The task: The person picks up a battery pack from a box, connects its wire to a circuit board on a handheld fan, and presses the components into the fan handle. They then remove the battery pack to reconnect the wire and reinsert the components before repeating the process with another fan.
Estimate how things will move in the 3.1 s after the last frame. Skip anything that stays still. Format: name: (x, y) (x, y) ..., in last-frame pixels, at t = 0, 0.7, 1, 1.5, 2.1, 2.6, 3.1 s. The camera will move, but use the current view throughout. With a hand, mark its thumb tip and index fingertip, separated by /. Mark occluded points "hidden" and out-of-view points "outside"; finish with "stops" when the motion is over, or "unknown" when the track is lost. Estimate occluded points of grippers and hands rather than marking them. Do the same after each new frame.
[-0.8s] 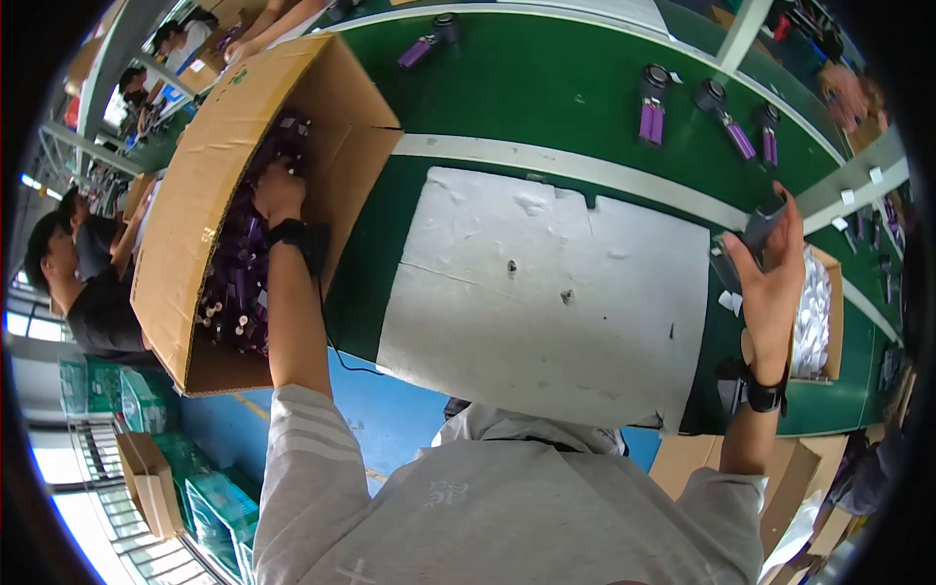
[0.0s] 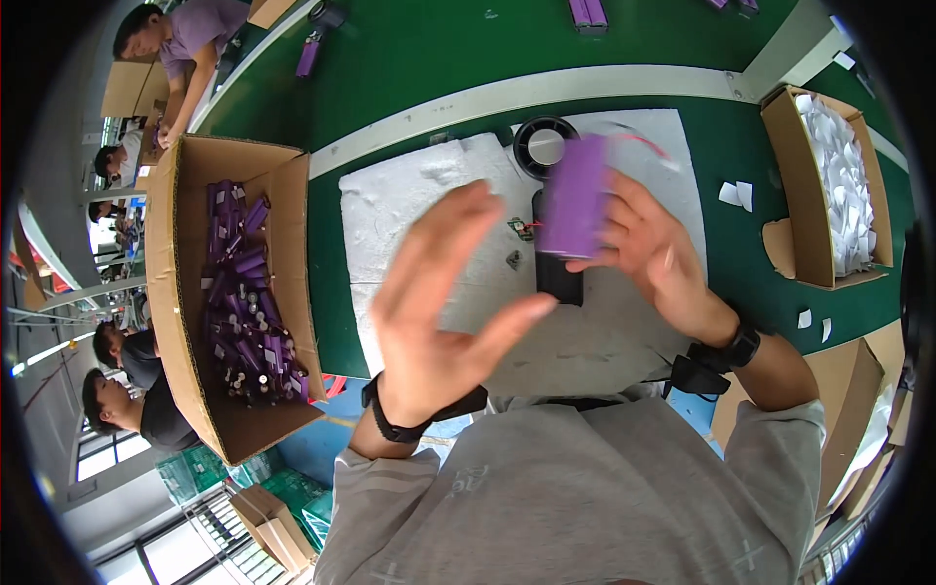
purple battery pack: (575, 197) (614, 267) (613, 281) (624, 273) (635, 254) hidden hidden
small green circuit board: (519, 228) (560, 245) (564, 251) (576, 227) (560, 242) (561, 244) hidden
left hand: (509, 270)/(466, 200) (573, 265)/(574, 232) (560, 270)/(578, 243) (556, 273)/(578, 258) (572, 261)/(571, 244) (579, 256)/(579, 240) (577, 254)/(573, 242)
right hand: (608, 259)/(606, 236) (594, 253)/(606, 243) (605, 267)/(602, 254) (601, 260)/(592, 241) (612, 234)/(631, 244) (598, 284)/(604, 270) (604, 253)/(601, 243)

